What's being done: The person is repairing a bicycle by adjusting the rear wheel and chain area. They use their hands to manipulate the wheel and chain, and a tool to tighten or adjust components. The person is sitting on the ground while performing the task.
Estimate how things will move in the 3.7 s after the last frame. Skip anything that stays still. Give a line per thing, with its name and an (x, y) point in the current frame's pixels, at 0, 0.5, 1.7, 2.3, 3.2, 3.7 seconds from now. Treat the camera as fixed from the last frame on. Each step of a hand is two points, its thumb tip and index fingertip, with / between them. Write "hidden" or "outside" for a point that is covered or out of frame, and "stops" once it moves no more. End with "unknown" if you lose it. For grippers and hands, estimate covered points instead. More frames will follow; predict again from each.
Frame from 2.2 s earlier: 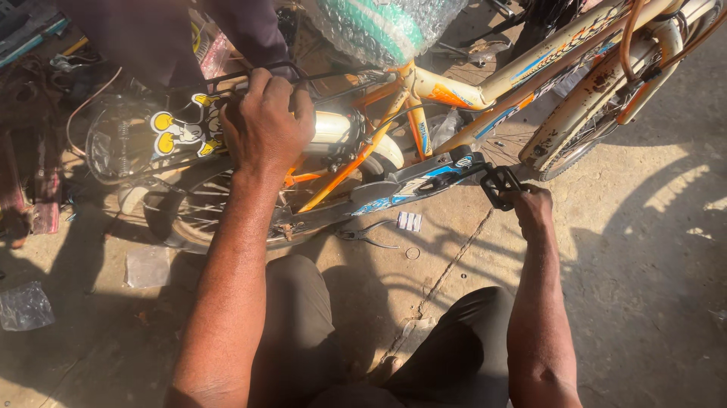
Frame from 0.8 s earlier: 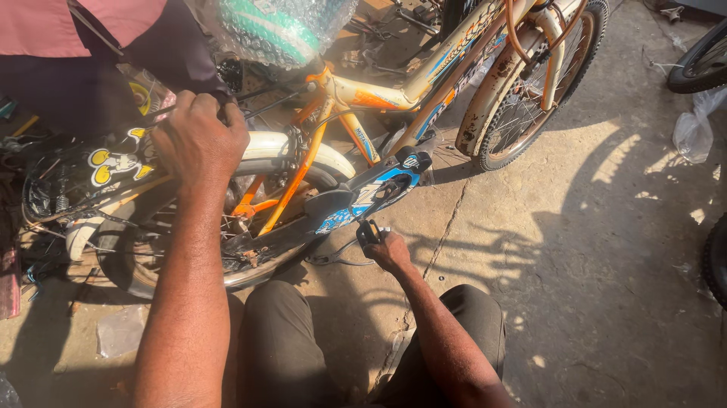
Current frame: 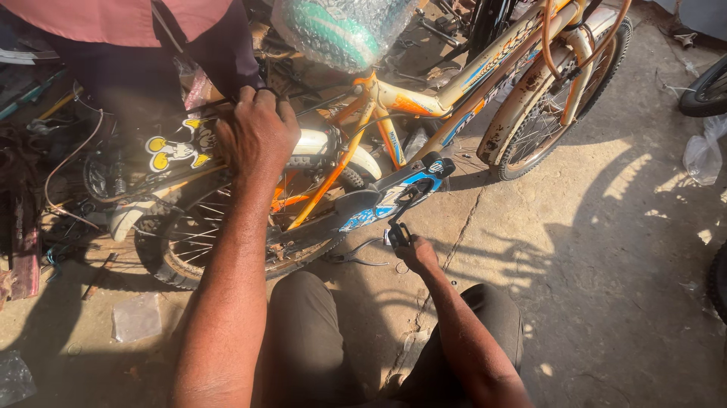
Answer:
orange and cream bicycle: (383, 122) (377, 126) (384, 124) (380, 127) (380, 156) (377, 152)
black bicycle pedal: (399, 237) (352, 241) (382, 246) (381, 257) stops
left hand: (281, 103)/(271, 107) (273, 107)/(266, 111) (280, 105)/(272, 106) (283, 108)/(270, 106) (302, 162)/(286, 171) (282, 167)/(272, 149)
right hand: (389, 246)/(399, 244) (376, 240)/(379, 243) (387, 263)/(401, 252) (382, 295)/(387, 292) (417, 198)/(413, 178) (294, 169)/(277, 153)

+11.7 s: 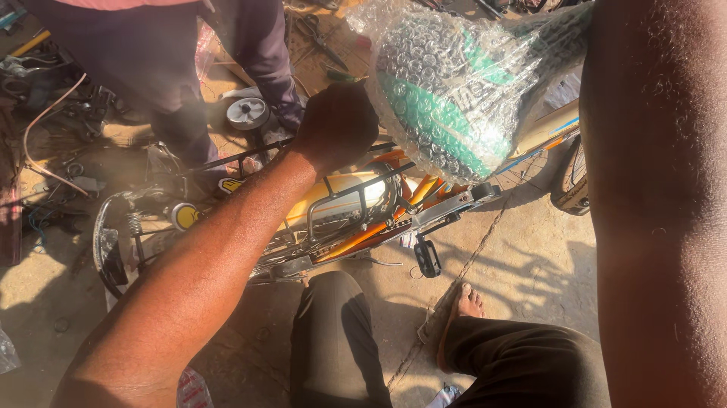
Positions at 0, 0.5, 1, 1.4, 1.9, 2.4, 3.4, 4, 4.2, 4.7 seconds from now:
orange and cream bicycle: (437, 190) (430, 187) (442, 186) (455, 204) (448, 185) (447, 183) (446, 186) (442, 175) (446, 165) (448, 170)
small metal wrench: hidden hidden hidden (428, 252) (406, 235) (391, 241) (387, 228) hidden hidden hidden
left hand: (367, 119)/(359, 120) (364, 122)/(355, 124) (358, 61)/(357, 61) (396, 278)/(400, 275) (355, 243)/(333, 217) (377, 232)/(359, 215) (373, 229)/(354, 213) (371, 228)/(360, 214) (372, 222)/(355, 219) (371, 228)/(357, 212)

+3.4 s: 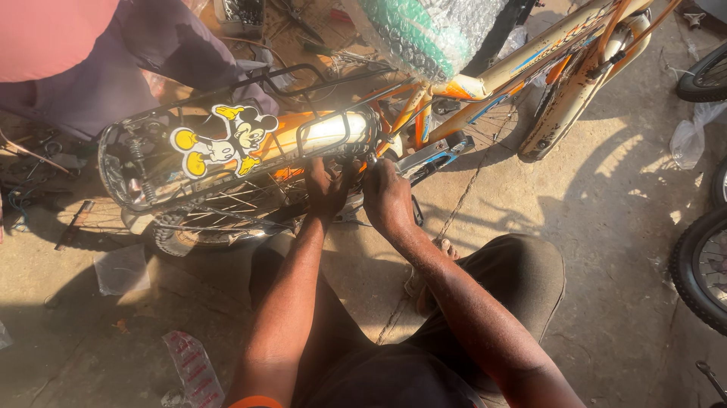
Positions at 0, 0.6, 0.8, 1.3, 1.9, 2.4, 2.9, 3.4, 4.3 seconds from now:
orange and cream bicycle: (421, 122) (417, 110) (420, 102) (422, 107) (419, 119) stops
small metal wrench: (370, 161) hidden hidden hidden (370, 161) (370, 160) (390, 160) (370, 163) (370, 163)
left hand: (358, 164)/(340, 154) (356, 161)/(345, 152) (356, 158)/(341, 159) (356, 163)/(342, 153) (356, 165)/(340, 148) (357, 162)/(340, 157) (358, 161)/(340, 161) (359, 159)/(337, 155) (358, 164)/(346, 172)
right hand: (369, 174)/(374, 173) (401, 148)/(397, 136) (401, 154)/(399, 147) (400, 146)/(397, 137) (374, 176)/(374, 180) (367, 171)/(369, 177) (393, 183)/(390, 184) (361, 183)/(366, 184) (373, 177)/(380, 166)

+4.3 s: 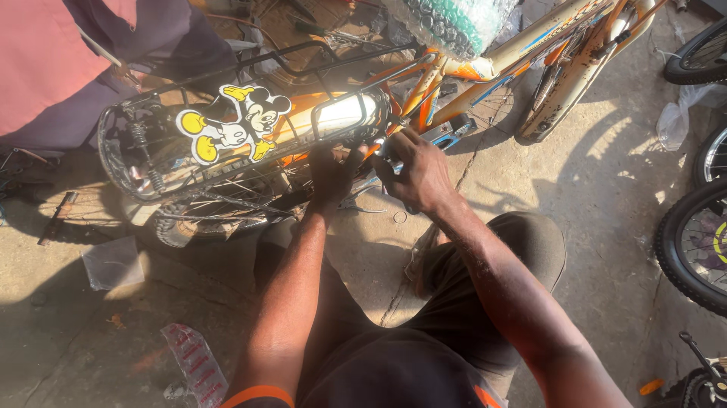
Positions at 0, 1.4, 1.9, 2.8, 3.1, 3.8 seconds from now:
small metal wrench: (381, 147) (389, 141) hidden hidden (410, 151) (401, 100)
left hand: (365, 149)/(352, 157) (356, 143)/(335, 141) (358, 147)/(337, 146) (360, 141)/(337, 144) (360, 144)/(337, 152) (364, 143)/(352, 138)
right hand: (384, 162)/(391, 150) (372, 145)/(381, 141) (374, 153)/(372, 151) (390, 148)/(377, 157) (419, 151)/(416, 151) (399, 124)/(411, 90)

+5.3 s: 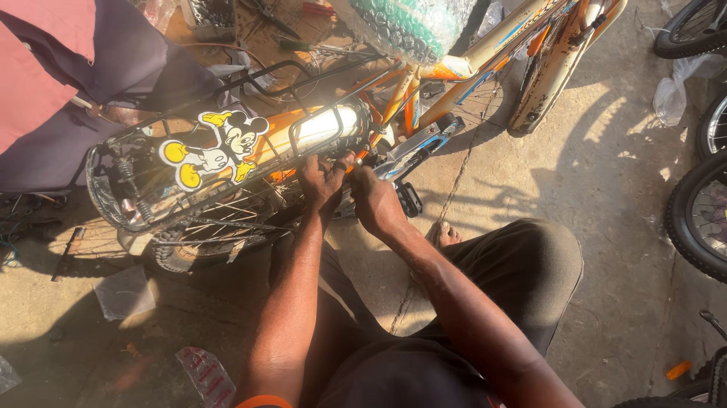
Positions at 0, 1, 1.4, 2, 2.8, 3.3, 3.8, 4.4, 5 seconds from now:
black bicycle pedal: (409, 199) (409, 199) (409, 199) hidden hidden (411, 191) (409, 200) (445, 167) (403, 201)
small metal wrench: (360, 162) (368, 173) (380, 130) (380, 160) (375, 150) hidden hidden hidden hidden
left hand: (353, 153)/(332, 157) (354, 150)/(335, 153) (355, 152)/(345, 154) (354, 150)/(335, 148) (355, 148)/(341, 149) (359, 175)/(329, 156) (357, 119)/(338, 103) (328, 117)/(328, 111) (320, 125)/(324, 114)
right hand: (353, 182)/(354, 181) (379, 182)/(377, 184) (391, 139)/(397, 144) (391, 173)/(389, 167) (383, 164)/(379, 149) (415, 177)/(412, 176) (400, 196)/(412, 204) (449, 167)/(455, 170) (410, 211)/(412, 207)

